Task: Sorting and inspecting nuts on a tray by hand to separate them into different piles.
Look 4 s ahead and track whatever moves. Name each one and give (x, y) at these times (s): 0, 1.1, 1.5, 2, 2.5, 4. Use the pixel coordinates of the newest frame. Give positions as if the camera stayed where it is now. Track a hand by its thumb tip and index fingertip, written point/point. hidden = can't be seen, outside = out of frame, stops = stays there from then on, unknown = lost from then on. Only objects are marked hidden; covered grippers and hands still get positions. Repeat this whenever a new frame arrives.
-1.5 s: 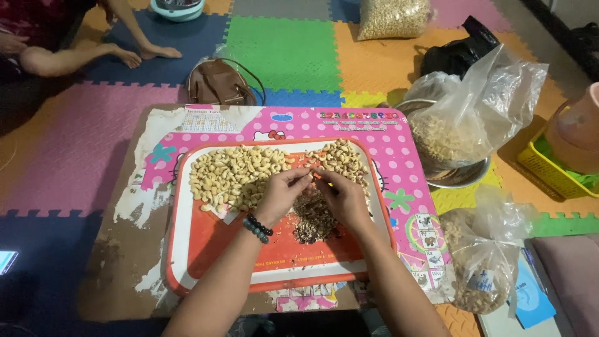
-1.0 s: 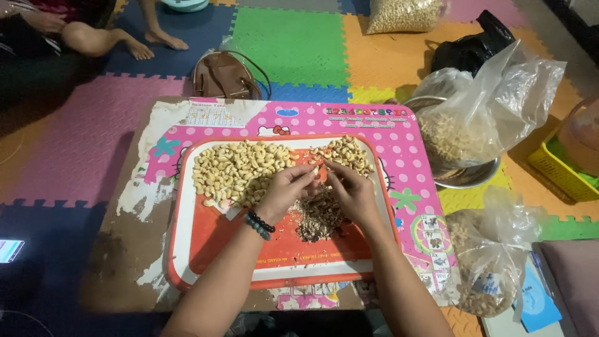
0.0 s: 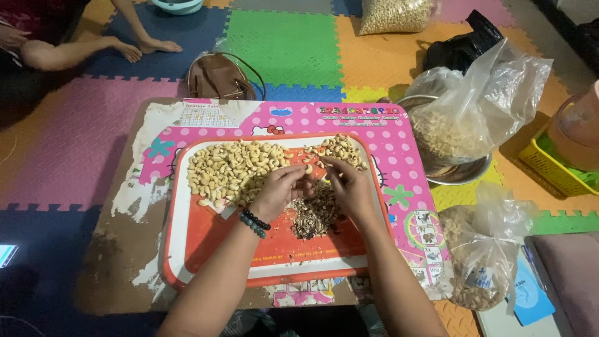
small dark peeling knife: (329, 167) (361, 165) (364, 164) (332, 174) (329, 175) (321, 174)
left hand: (303, 169)/(309, 166) (306, 154)/(309, 147) (319, 158)/(320, 159) (306, 162)/(308, 158) (300, 166)/(301, 160) (309, 167)/(309, 166)
right hand: (330, 172)/(325, 158) (350, 158)/(354, 142) (354, 157)/(357, 143) (321, 175)/(320, 160) (316, 176)/(313, 162) (318, 174)/(313, 169)

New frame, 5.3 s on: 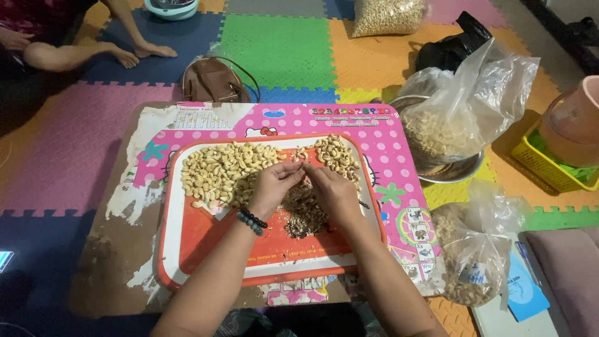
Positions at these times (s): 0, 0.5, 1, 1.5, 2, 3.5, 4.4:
small dark peeling knife: (314, 173) (328, 172) (322, 174) (324, 176) (319, 178) (322, 171) (315, 172)
right hand: (311, 174)/(306, 171) (319, 170)/(316, 158) (311, 176)/(309, 165) (314, 175)/(310, 165) (309, 179)/(306, 166) (316, 171)/(312, 160) (317, 171)/(306, 167)

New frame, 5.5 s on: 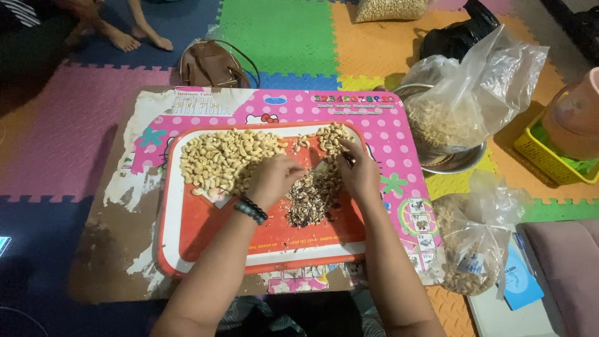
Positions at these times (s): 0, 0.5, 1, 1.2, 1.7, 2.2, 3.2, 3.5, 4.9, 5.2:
small dark peeling knife: (348, 158) (339, 160) (333, 162) (333, 163) (331, 167) (334, 161) (322, 165) stops
cashew nut: hidden hidden (315, 163) (314, 164) (314, 166) (307, 157) (306, 157) (306, 154) stops
left hand: (301, 173)/(302, 170) (308, 172)/(311, 166) (312, 164)/(310, 158) (313, 165)/(310, 158) (311, 167)/(313, 164) (308, 159)/(307, 152) (309, 160)/(306, 153) (308, 158)/(304, 153) (307, 156)/(302, 147) (302, 155)/(303, 147)
right hand: (339, 157)/(341, 140) (330, 157)/(326, 144) (314, 165)/(322, 137) (314, 167)/(323, 139) (318, 170)/(319, 144) (324, 155)/(325, 136) (315, 164)/(311, 156) stops

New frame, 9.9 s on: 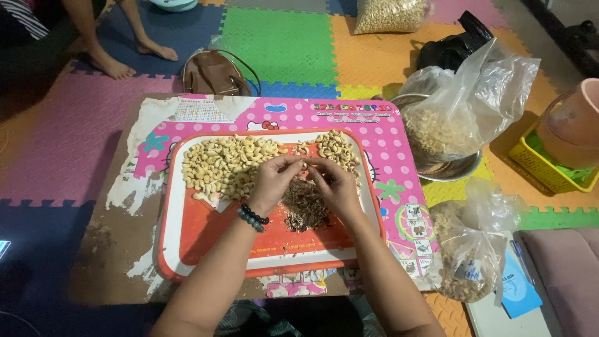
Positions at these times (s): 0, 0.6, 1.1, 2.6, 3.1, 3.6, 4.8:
small dark peeling knife: (317, 169) (337, 164) (351, 164) (319, 171) (321, 170) (327, 169) (317, 169)
left hand: (301, 164)/(302, 158) (274, 156)/(275, 149) (294, 157)/(293, 156) (303, 168)/(304, 161) (302, 168)/(302, 166) (305, 169)/(305, 162) (298, 164)/(299, 159)
right hand: (311, 170)/(307, 161) (327, 163)/(324, 152) (343, 152)/(341, 143) (309, 172)/(307, 161) (310, 170)/(308, 166) (320, 164)/(316, 162) (308, 171)/(305, 157)

